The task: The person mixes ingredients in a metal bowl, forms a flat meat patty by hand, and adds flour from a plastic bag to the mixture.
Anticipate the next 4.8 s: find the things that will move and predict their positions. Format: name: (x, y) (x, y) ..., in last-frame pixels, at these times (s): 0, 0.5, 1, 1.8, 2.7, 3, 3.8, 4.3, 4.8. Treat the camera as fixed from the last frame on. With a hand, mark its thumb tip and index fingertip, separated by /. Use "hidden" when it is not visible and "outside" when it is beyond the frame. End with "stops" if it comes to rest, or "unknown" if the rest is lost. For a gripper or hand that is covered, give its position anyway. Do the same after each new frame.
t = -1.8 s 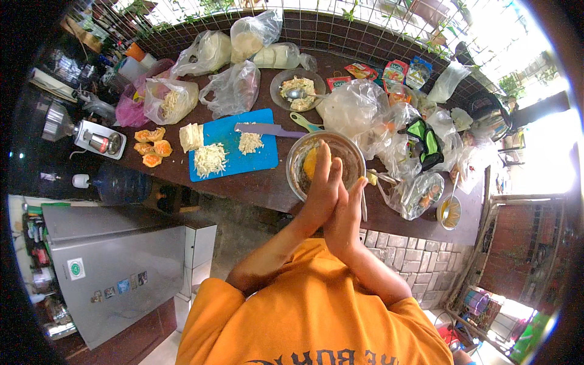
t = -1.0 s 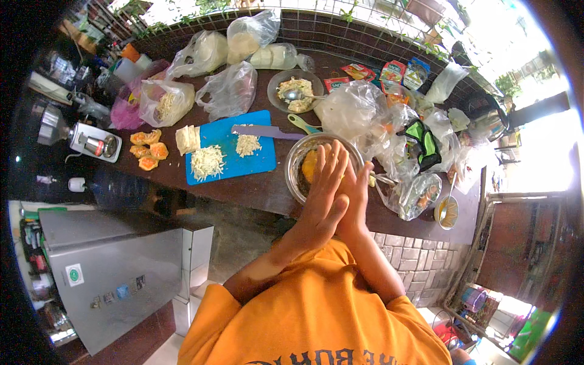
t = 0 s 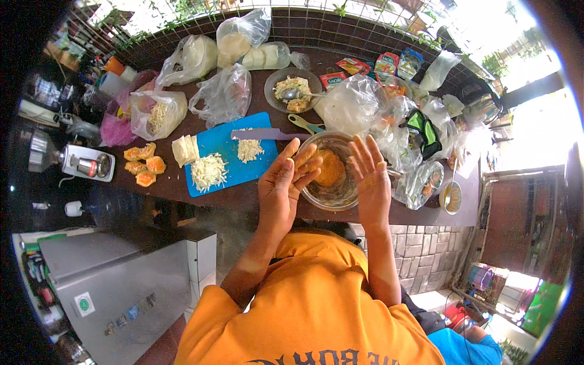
clear plastic bag of flour: (438, 71) (438, 71) (438, 71) (426, 72) (413, 127) (395, 153) (390, 184) (387, 190) (385, 190)
left hand: (290, 159)/(299, 139) (338, 167)/(313, 126) (301, 161)/(299, 162) (371, 143)/(363, 137) (427, 165)/(398, 133) (426, 185)/(398, 152) (405, 200)/(404, 182) (400, 208)/(404, 196) (398, 212)/(400, 197)
right hand: (385, 161)/(367, 135) (383, 169)/(358, 147) (456, 98)/(444, 91) (438, 70)/(438, 71) (450, 129)/(452, 127) (430, 152)/(434, 150) (381, 165)/(385, 159) (375, 166)/(381, 161) (375, 165)/(380, 159)

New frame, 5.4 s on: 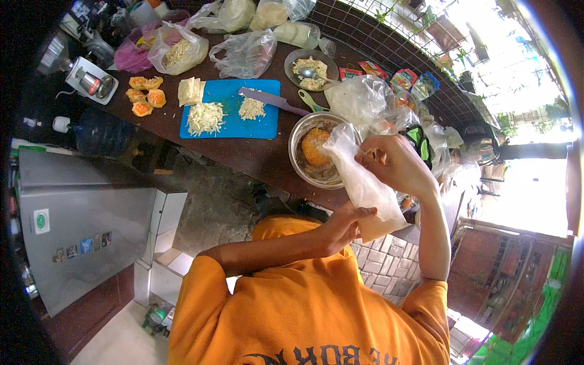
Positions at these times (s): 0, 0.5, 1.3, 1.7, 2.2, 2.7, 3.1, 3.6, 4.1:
clear plastic bag of flour: (365, 185) (364, 188) (359, 185) (357, 188) (362, 183) (355, 184) (353, 184) (361, 181) (375, 161)
left hand: (374, 209)/(379, 197) (369, 211)/(376, 199) (368, 207)/(371, 195) (365, 205)/(368, 194) (367, 204)/(372, 195) (362, 202)/(367, 193) (361, 202)/(366, 193) (367, 206)/(369, 196) (367, 190)/(349, 148)
right hand: (361, 161)/(362, 157) (358, 160)/(362, 158) (358, 156)/(359, 154) (350, 161)/(352, 157) (366, 156)/(368, 159) (348, 156)/(351, 153) (349, 155)/(353, 152) (367, 162)/(373, 160) (387, 185)/(394, 183)

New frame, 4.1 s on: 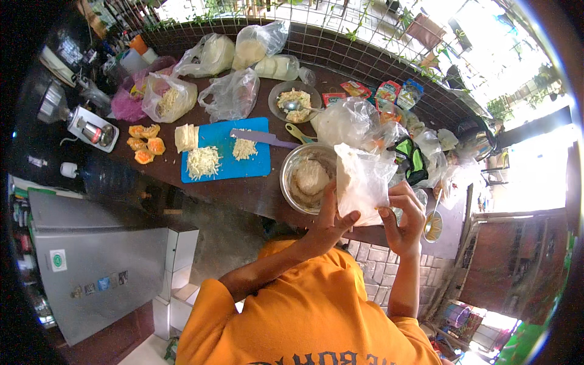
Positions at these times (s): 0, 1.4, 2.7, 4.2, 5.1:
clear plastic bag of flour: (363, 184) (447, 121) (432, 112) (435, 111) (426, 111)
left hand: (360, 213)/(339, 174) (444, 105)/(445, 104) (440, 96)/(441, 97) (435, 95)/(435, 90) (325, 151)/(322, 148)
right hand: (376, 207)/(382, 204) (468, 114)/(466, 119) (445, 115)/(446, 116) (454, 117)/(454, 113) (371, 163)/(365, 165)

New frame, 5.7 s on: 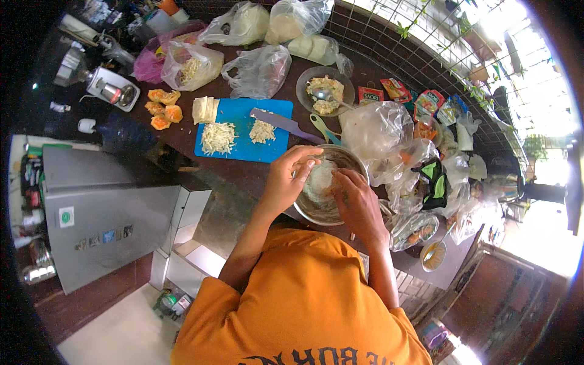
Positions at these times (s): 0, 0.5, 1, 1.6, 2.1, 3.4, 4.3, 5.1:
orange dough lump: (321, 179) (320, 178) (320, 176) (321, 181) (317, 193) (316, 188) (318, 196) (313, 199)
right hand: (337, 191)/(337, 173) (332, 191)/(323, 178) (324, 203)/(318, 184) (325, 195)/(332, 164) (317, 202)/(322, 176) (316, 204)/(322, 185) stops

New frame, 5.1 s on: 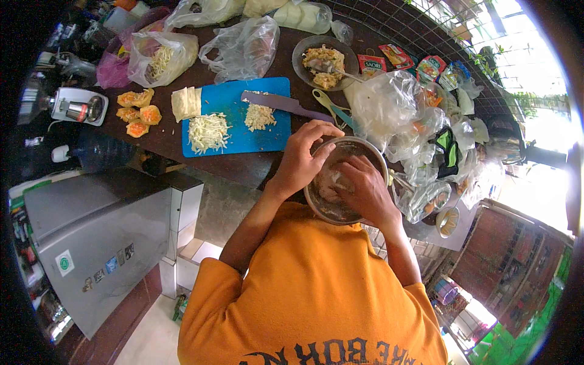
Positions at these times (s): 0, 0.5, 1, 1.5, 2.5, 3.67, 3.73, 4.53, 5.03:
metal mixing bowl: (346, 180) (346, 180) (340, 164) stops
orange dough lump: (329, 184) (328, 181) (326, 179) (323, 173) (346, 164) (345, 170) (345, 170) (342, 163) (344, 169)
left hand: (333, 143)/(338, 135) (336, 143)/(341, 135) (319, 128)/(324, 118) (320, 127)/(325, 119) (347, 182)/(358, 148) (341, 174)/(346, 156) (340, 174)/(345, 156) (348, 179)/(342, 141) (345, 203)/(344, 139)
right hand: (337, 191)/(333, 166) (336, 185)/(334, 171) (334, 192)/(324, 163) (333, 175)/(325, 164) (345, 174)/(347, 146) (355, 175)/(353, 159) (355, 175)/(353, 159) (351, 178)/(354, 142) (345, 192)/(344, 151)

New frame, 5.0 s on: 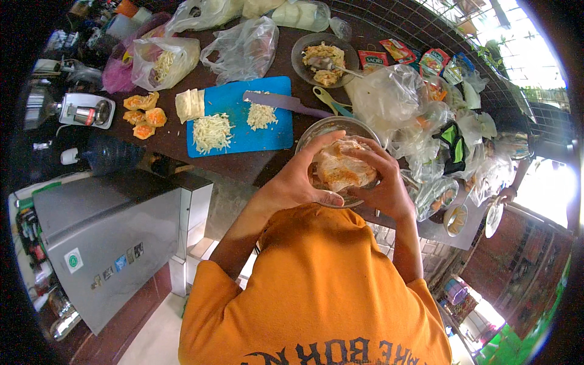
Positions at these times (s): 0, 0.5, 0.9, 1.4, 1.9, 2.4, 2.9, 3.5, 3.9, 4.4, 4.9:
orange dough lump: (344, 166) (342, 171) (340, 167) (340, 170) (346, 172) (346, 169) (345, 170) (351, 168) (358, 159) (361, 154) (361, 150)
left hand: (345, 201)/(344, 136) (342, 193)/(343, 151) (334, 181)/(335, 154) (333, 183)/(335, 154) (336, 188)/(339, 167) (345, 188)/(334, 161) (341, 182)/(335, 154) (345, 184)/(342, 158) (335, 181)/(343, 159) (346, 173)/(345, 165) (345, 176)/(346, 167)
right hand: (347, 190)/(344, 148) (347, 193)/(346, 158) (345, 186)/(344, 159) (350, 180)/(342, 153) (356, 176)/(349, 159) (356, 170)/(349, 147) (354, 180)/(345, 155) (365, 173)/(359, 150) (370, 168)/(361, 146) (368, 166)/(357, 140) (367, 162)/(359, 136)

